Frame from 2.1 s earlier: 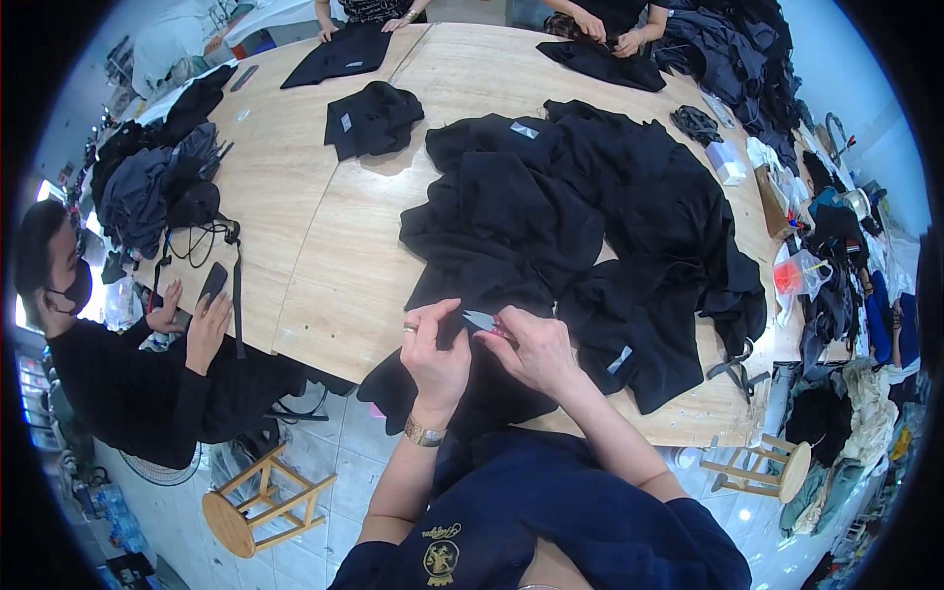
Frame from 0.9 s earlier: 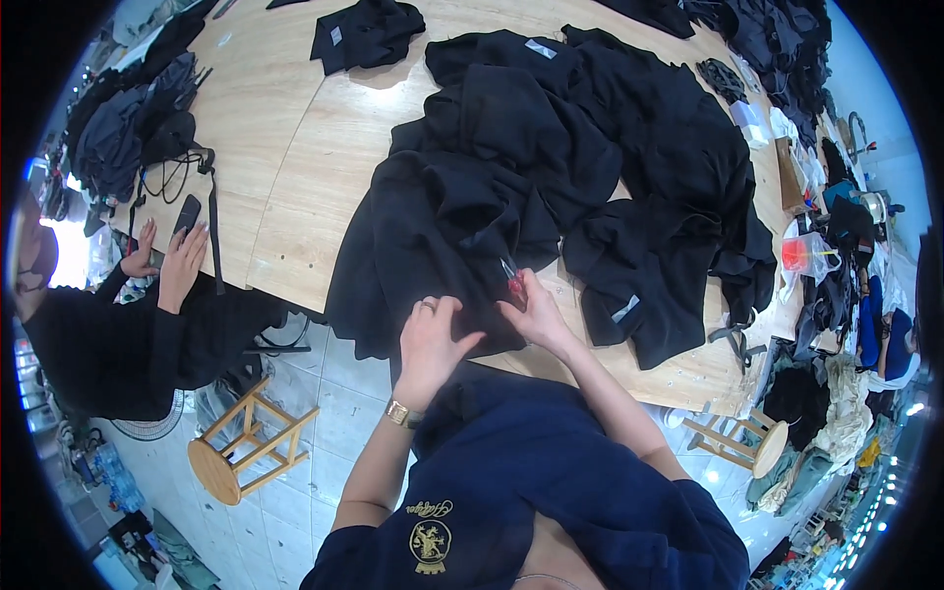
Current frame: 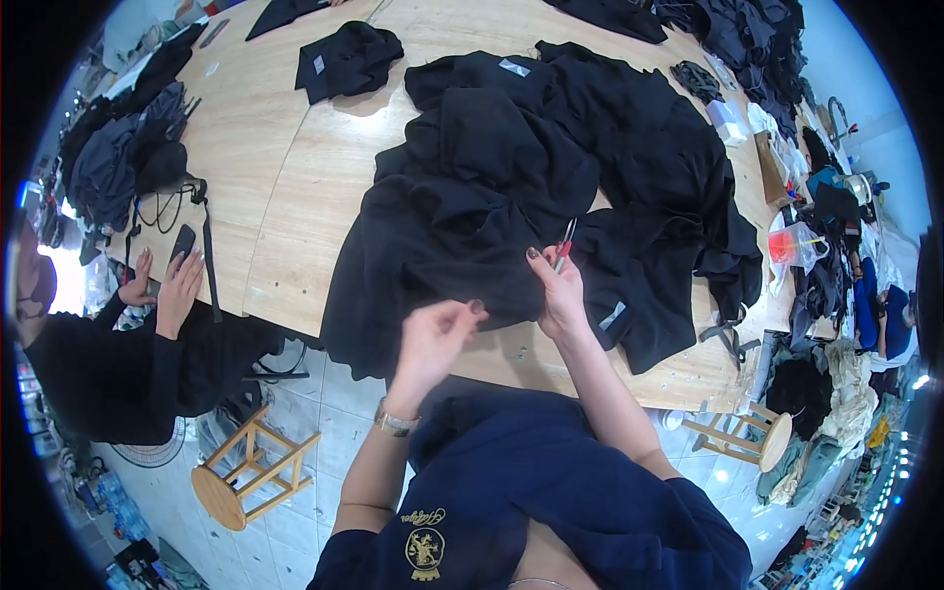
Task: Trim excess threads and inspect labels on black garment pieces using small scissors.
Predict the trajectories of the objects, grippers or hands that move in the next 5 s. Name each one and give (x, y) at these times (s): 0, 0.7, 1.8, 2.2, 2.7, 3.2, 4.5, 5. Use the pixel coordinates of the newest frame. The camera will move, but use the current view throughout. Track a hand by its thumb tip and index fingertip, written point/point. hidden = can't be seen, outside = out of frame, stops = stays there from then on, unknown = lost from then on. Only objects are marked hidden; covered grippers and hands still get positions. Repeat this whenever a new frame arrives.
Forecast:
small red-handled thread scissors: (563, 248) (528, 270) (551, 244) (512, 247) (514, 260) (504, 260) (467, 299) (576, 169)
black garment piece with label: (435, 265) (426, 266) (425, 265) (423, 270) (420, 262) (420, 260) (412, 273) (438, 262)
left hand: (474, 306)/(475, 309) (472, 292)/(473, 288) (446, 279)/(448, 288) (443, 261)/(447, 260) (447, 278)/(443, 263) (450, 283)/(441, 264) (339, 341)/(338, 368) (348, 287)/(351, 330)
right hand: (529, 252)/(548, 259) (508, 282)/(527, 277) (521, 247)/(543, 245) (473, 272)/(499, 268) (476, 280)/(495, 271) (475, 288)/(492, 275) (456, 318)/(467, 302) (544, 186)/(566, 178)

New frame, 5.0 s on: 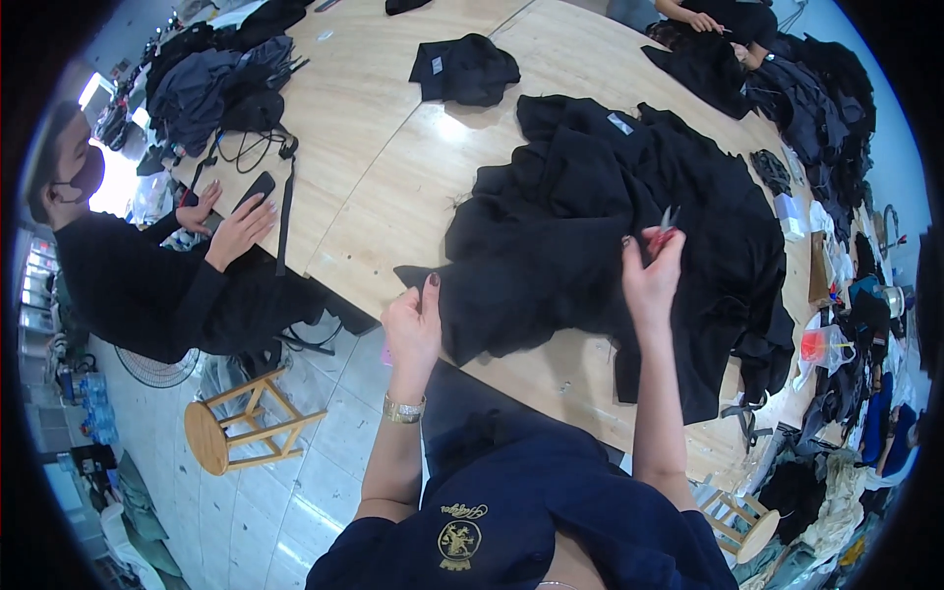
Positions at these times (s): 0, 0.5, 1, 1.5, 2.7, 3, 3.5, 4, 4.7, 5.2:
small red-handled thread scissors: (662, 232) (482, 308) (499, 323) (587, 298) (555, 323) (557, 322) (533, 337) (535, 327) (593, 313) (611, 278)
black garment piece with label: (524, 280) (515, 263) (530, 266) (518, 270) (531, 278) (527, 278) (528, 274) (532, 269) (528, 281) (536, 280)
left hand: (433, 277)/(419, 318) (440, 285)/(457, 311) (462, 294)/(445, 323) (462, 298)/(453, 324) (506, 344)/(506, 333) (506, 341)/(506, 326) (503, 332)/(503, 319) (507, 331)/(508, 319) (519, 337)/(520, 315) (534, 280)/(537, 287)
right hand: (631, 239)/(652, 238) (469, 327)/(487, 307) (503, 326)/(508, 316) (552, 305)/(573, 311) (523, 340)/(542, 324) (534, 330)/(548, 324) (523, 353)/(540, 350) (524, 341)/(544, 339) (560, 325)/(574, 326) (580, 314)/(596, 301)

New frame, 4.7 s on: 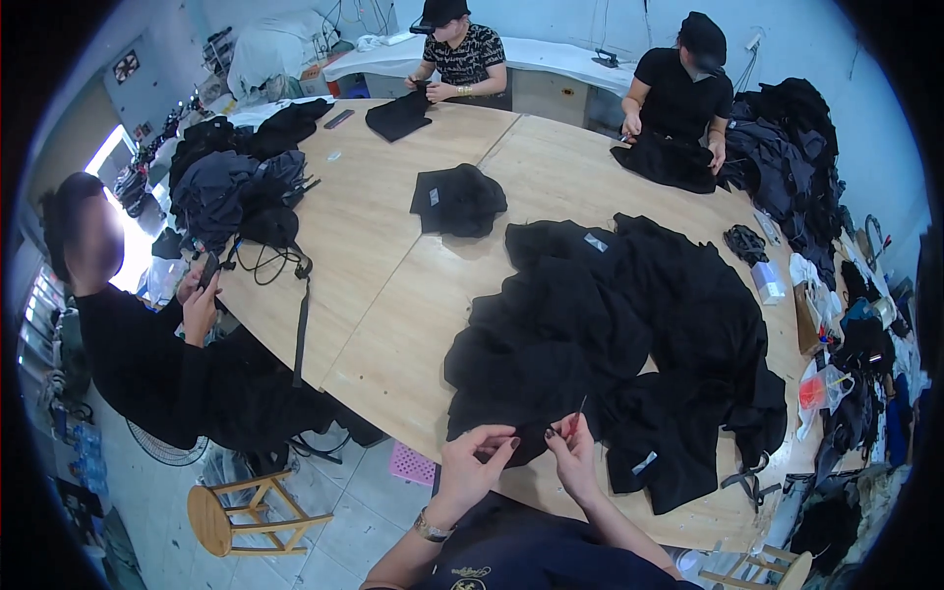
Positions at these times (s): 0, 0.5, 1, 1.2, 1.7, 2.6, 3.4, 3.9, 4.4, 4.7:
small red-handled thread scissors: (577, 419) (588, 387) (611, 385) (608, 382) (626, 382) (630, 407) (559, 419) (530, 430) (536, 426) (580, 407)
left hand: (511, 446)/(511, 428) (520, 397)/(523, 403) (492, 376)/(499, 380) (497, 378)/(499, 384) (490, 383)/(478, 370) (468, 407)/(489, 402) (495, 421)/(480, 393) (508, 431)/(466, 381) (508, 433)/(467, 380) (498, 430)/(471, 387)
right hand: (548, 432)/(561, 432) (563, 421)/(577, 409) (584, 410)/(598, 400) (579, 406)/(594, 395) (597, 393)/(609, 391) (602, 415)/(616, 416) (544, 430)/(562, 430) (526, 441)/(550, 442) (529, 440)/(551, 440) (561, 417)/(579, 421)

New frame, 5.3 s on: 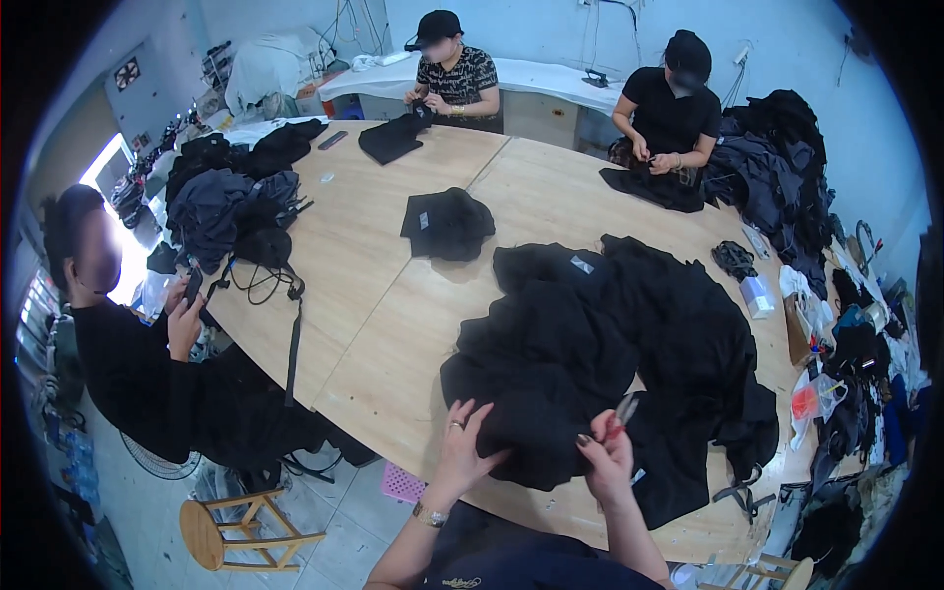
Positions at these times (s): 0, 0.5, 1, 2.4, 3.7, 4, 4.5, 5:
small red-handled thread scissors: (619, 417) (797, 415) (674, 420) (519, 463) (628, 441) (636, 444) (601, 444) (594, 426)
black garment piece with label: (524, 413) (573, 458) (505, 443) (507, 438) (424, 291) stops
black garment piece with label: (479, 335) (479, 335) (479, 335) (479, 335) (531, 404) (520, 423) (529, 476) (537, 486)
black garment piece: (563, 327) (563, 327) (563, 327) (563, 327) (563, 327) (569, 351) (556, 376) (552, 371)
left hand: (501, 446)/(489, 408) (406, 403)/(393, 411) (379, 419)/(370, 417) (497, 457)/(483, 476) (516, 407)/(527, 375) (535, 458)/(542, 453) (495, 423)/(475, 405) (530, 452)/(543, 423)
right hand: (577, 443)/(599, 436) (753, 429)/(763, 426) (651, 428)/(659, 428) (501, 480)/(523, 471) (611, 442)/(622, 447) (613, 444)/(624, 451) (575, 449)/(594, 454) (545, 452)/(576, 443)

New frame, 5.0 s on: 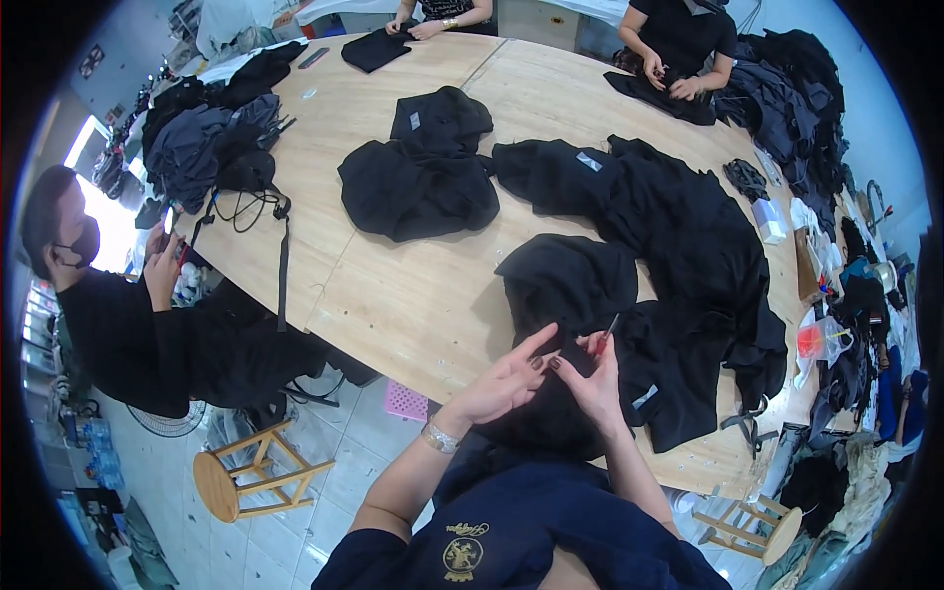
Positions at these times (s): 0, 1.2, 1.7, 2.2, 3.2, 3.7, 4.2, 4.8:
small red-handled thread scissors: (606, 333) (690, 342) (695, 334) (769, 330) (593, 375) (585, 357) (585, 363) (544, 368)
black garment piece with label: (546, 398) (585, 373) (593, 363) (545, 270) (515, 307) (523, 300) stops
left hand: (540, 360)/(553, 328) (428, 213)/(418, 211) (543, 332)/(546, 289) (455, 264)/(430, 225) (522, 377)/(531, 377) (511, 362)/(525, 364) (503, 358)/(509, 343) (496, 354)/(513, 340)
right hand: (555, 360)/(587, 352) (651, 348)/(672, 353) (654, 376)/(672, 354) (702, 339)/(739, 321) (573, 379)/(589, 374) (544, 365)/(560, 352) (561, 367)/(583, 366) (533, 382)/(558, 382)

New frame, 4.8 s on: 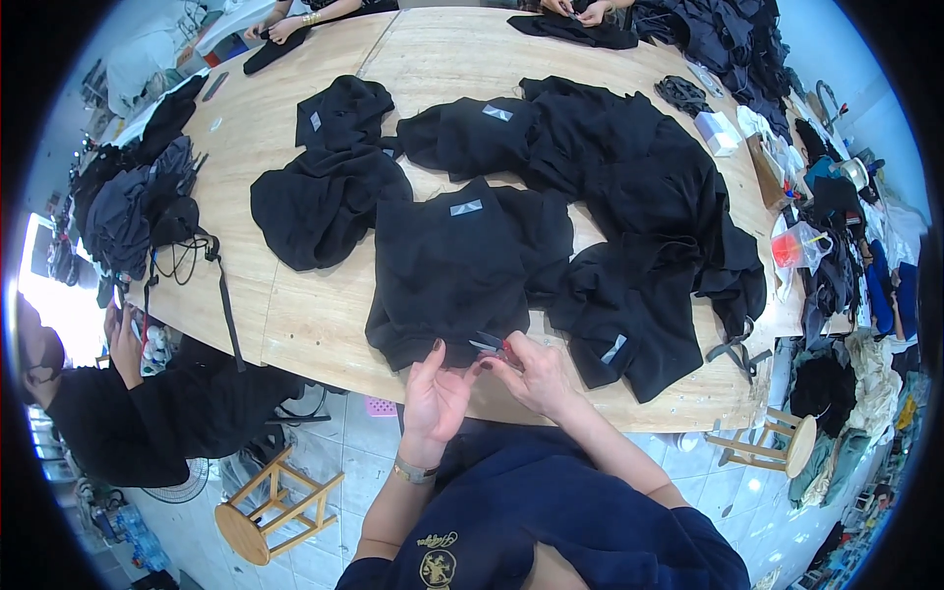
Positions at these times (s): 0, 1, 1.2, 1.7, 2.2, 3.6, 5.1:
small red-handled thread scissors: (493, 347) (503, 337) (526, 313) (519, 321) (498, 348) (470, 325) (529, 293)
black garment piece with label: (448, 280) (450, 282) (448, 285) (448, 287) (442, 284) (434, 293) (447, 306)
left hand: (436, 346)/(449, 327) (447, 351)/(454, 348) (462, 369)/(465, 368) (436, 321)/(450, 314) (436, 301)/(446, 296) (407, 325)/(434, 312) (412, 249)/(419, 234)
right hand: (484, 364)/(512, 357) (494, 351)/(518, 348) (517, 324)/(532, 331) (497, 346)/(522, 333) (487, 362)/(499, 349) (466, 340)/(487, 332) (512, 303)/(532, 305)

